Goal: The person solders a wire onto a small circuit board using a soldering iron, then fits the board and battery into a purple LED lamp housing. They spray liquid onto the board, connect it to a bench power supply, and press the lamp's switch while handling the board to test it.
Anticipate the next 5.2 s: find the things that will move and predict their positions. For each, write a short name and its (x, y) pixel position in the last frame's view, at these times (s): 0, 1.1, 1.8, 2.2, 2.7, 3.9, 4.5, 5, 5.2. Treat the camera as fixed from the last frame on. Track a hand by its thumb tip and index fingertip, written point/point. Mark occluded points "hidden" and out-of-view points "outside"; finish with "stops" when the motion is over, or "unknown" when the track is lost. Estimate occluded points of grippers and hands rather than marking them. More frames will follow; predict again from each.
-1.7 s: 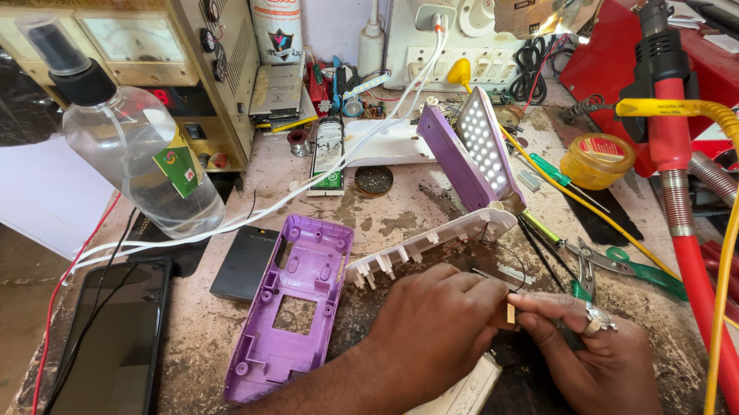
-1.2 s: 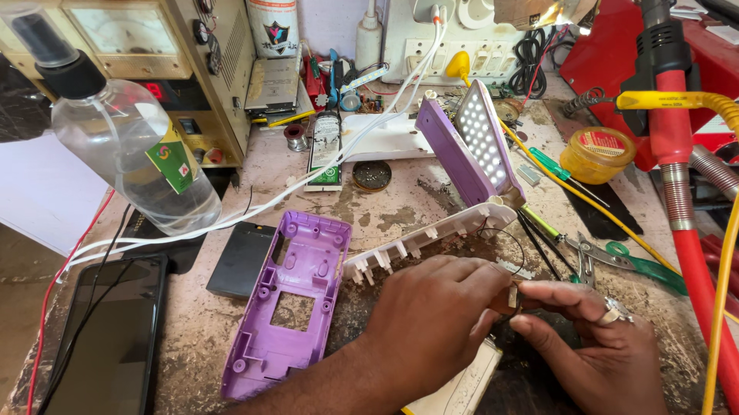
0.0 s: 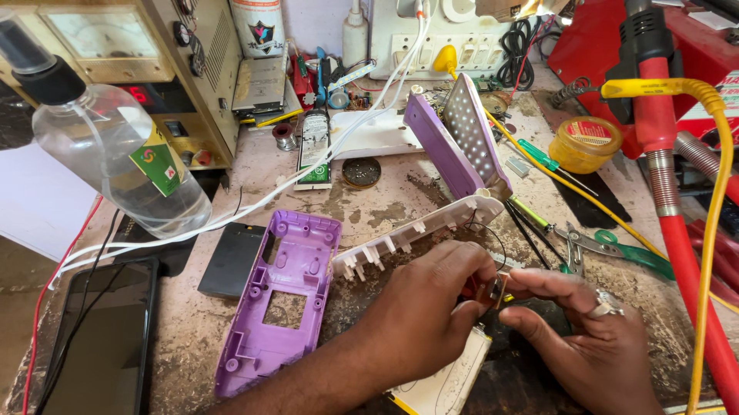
small brown circuit board: (490, 290) (478, 293) (508, 250) (521, 254) (505, 269) (517, 289) (505, 286) (503, 293) (500, 293)
left hand: (476, 310)/(482, 278) (491, 359)/(467, 252) (470, 275)/(491, 234) (474, 277)/(490, 226) (525, 321)/(473, 234) (509, 306)/(510, 267) (515, 306)/(515, 271) (512, 326)/(507, 247) (507, 319)/(508, 243)
right hand: (512, 316)/(520, 279) (513, 317)/(534, 295) (498, 333)/(505, 310) (525, 284)/(531, 252) (523, 293)/(543, 247) (514, 310)/(531, 292) (526, 319)/(537, 295) (537, 305)/(523, 275) (535, 305)/(519, 276)

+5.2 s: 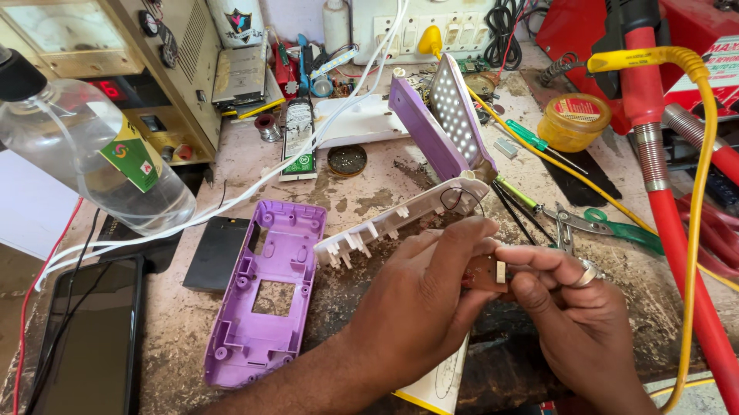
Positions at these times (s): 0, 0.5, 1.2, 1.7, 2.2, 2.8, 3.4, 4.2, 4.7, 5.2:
small brown circuit board: (485, 273) (489, 272) (484, 276) (477, 270) (475, 270) (478, 272) (473, 264) (450, 268) (436, 270) (436, 270)
clear spray bottle with black nozzle: (96, 151) (96, 151) (96, 151) (96, 151) (96, 151) (96, 151) (96, 151) (96, 151) (96, 151) (134, 163)
left hand: (491, 298)/(488, 222) (498, 298)/(492, 244) (492, 294)/(493, 264) (485, 293)/(487, 260) (482, 289)/(484, 261) (485, 285)/(484, 257) (486, 283)/(481, 250) (488, 294)/(481, 242) (68, 86)/outside outside/(23, 36)
right hand: (522, 285)/(506, 257) (522, 279)/(517, 264) (514, 273)/(513, 269) (508, 271)/(507, 269) (503, 268)/(503, 265) (504, 265)/(504, 262) (500, 261)/(500, 258) (495, 261)/(494, 253) (496, 256)/(498, 244) (486, 260)/(488, 244)

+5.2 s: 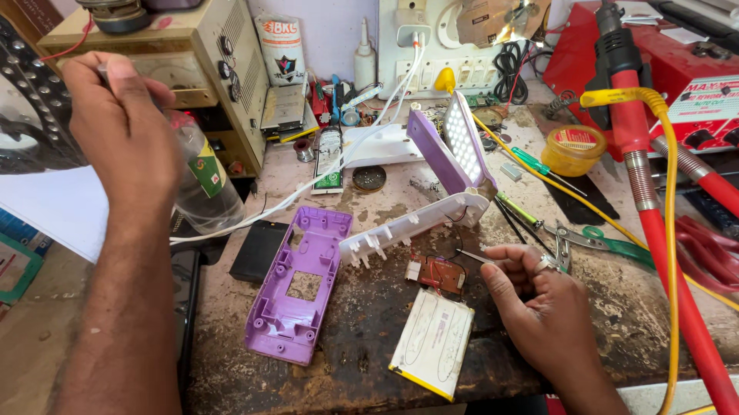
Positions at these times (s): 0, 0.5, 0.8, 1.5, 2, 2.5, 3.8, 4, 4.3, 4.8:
clear spray bottle with black nozzle: (199, 175) (201, 171) (224, 207) (224, 207) (179, 156) (555, 224) (670, 311) (669, 310) (675, 315) (675, 316)
clear plastic bottle cap: (105, 74) (114, 64) (214, 45) hidden hidden hidden hidden hidden hidden hidden
left hand: (118, 70)/(135, 81) (138, 65)/(138, 80) (236, 73)/(212, 48) (290, 161)/(273, 123) (201, 131)/(132, 114) (639, 285)/(537, 140) (430, 287)/(431, 273) (432, 281)/(434, 269) (417, 291)/(430, 281) (400, 298)/(415, 286)
right hand: (489, 271)/(491, 258) (482, 274)/(484, 263) (482, 274)/(485, 262) (485, 273)/(484, 274) (486, 272)/(488, 263) (521, 349)/(646, 235) (652, 343)/outside (662, 333)/outside (625, 321)/outside (638, 312)/outside

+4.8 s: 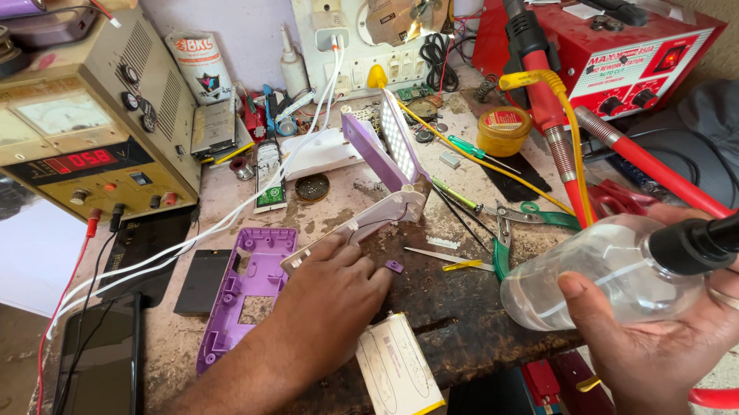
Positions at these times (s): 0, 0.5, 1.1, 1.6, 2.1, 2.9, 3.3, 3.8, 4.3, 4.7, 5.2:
small brown circuit board: hidden (407, 240) (414, 144) (396, 150) (402, 157) (413, 173) (414, 177) (412, 168) stops
flat white battery with yellow edge: (398, 369) (405, 375) (337, 275) (275, 259) (272, 264) (286, 284) (291, 284) (296, 284) (308, 285) stops
clear spray bottle with black nozzle: (600, 274) (568, 251) (482, 236) (479, 231) (500, 230) (519, 263) (521, 267) (508, 260) (510, 261) (508, 260) (509, 252)
left hand: (358, 301)/(372, 286) (413, 264)/(406, 223) (435, 167)/(401, 121) (424, 174)/(399, 123) (424, 176)/(410, 133) (436, 187)/(423, 134) (437, 190)/(427, 136) (430, 186)/(417, 132) stops
right hand: (569, 276)/(659, 234) (564, 260)/(707, 187) (449, 241)/(490, 113) (455, 233)/(453, 112) (455, 238)/(455, 120) (504, 225)/(466, 121) (510, 230)/(469, 125) (454, 244)/(451, 138) (452, 242)/(451, 144) (450, 242)/(449, 142) (452, 236)/(451, 143)

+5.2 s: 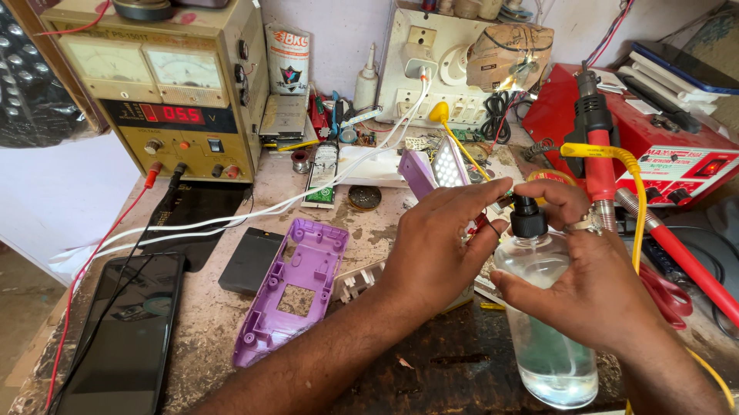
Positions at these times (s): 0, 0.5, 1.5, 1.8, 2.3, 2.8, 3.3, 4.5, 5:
small brown circuit board: (490, 210) hidden hidden hidden (460, 204) (471, 226) (479, 237) (475, 240) (472, 240)
flat white battery with yellow edge: (462, 297) (454, 284) (453, 291) (451, 294) (449, 294) (456, 309) (455, 331) stops
clear spray bottle with black nozzle: (546, 309) (546, 164) (275, 133) stops
left hand: (502, 227)/(505, 178) (487, 212)/(481, 184) (468, 207)/(455, 188) (467, 212)/(464, 196) (467, 216)/(468, 187) (483, 247)/(474, 200) (485, 258)/(474, 232) (479, 257)/(472, 241) (476, 257)/(471, 239)
right hand: (501, 280)/(522, 194) (524, 136)/(583, 51) (187, 92)/outside (196, 113)/outside (514, 199)/(501, 179) (502, 232)/(490, 212) (500, 244)/(492, 223) (498, 246)/(497, 240) (495, 244)/(496, 238)

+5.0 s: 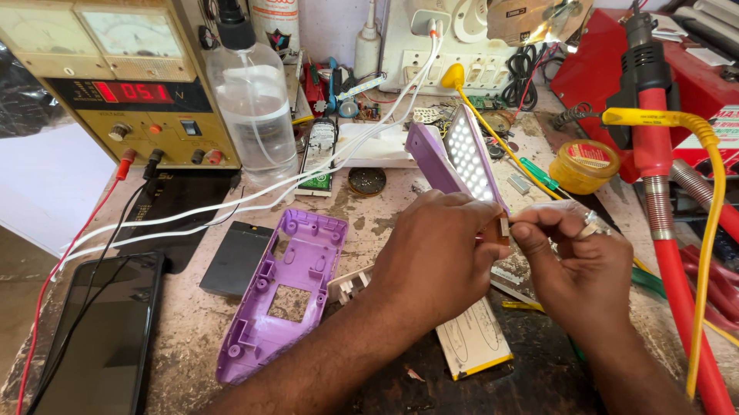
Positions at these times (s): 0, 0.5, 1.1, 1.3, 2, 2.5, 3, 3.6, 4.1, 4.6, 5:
small brown circuit board: (494, 229) (492, 229) (488, 224) (487, 224) (485, 221) (483, 220) (481, 219) (480, 223) stops
left hand: (500, 252)/(493, 230) (496, 252)/(486, 235) (503, 248)/(491, 230) (504, 249)/(495, 225) (498, 244)/(489, 220) (499, 244)/(490, 223) (498, 242)/(488, 219) (494, 248)/(488, 215) (497, 248)/(495, 212) (496, 248)/(487, 198) (495, 251)/(486, 194)
right hand: (520, 233)/(521, 226) (516, 232)/(521, 225) (509, 226)/(520, 218) (509, 223)/(518, 213) (508, 222)/(515, 218) (507, 223)/(512, 218) (502, 219)/(510, 213) (507, 224)/(509, 217) (511, 228)/(512, 223) (513, 231)/(500, 206) (519, 233)/(501, 210)

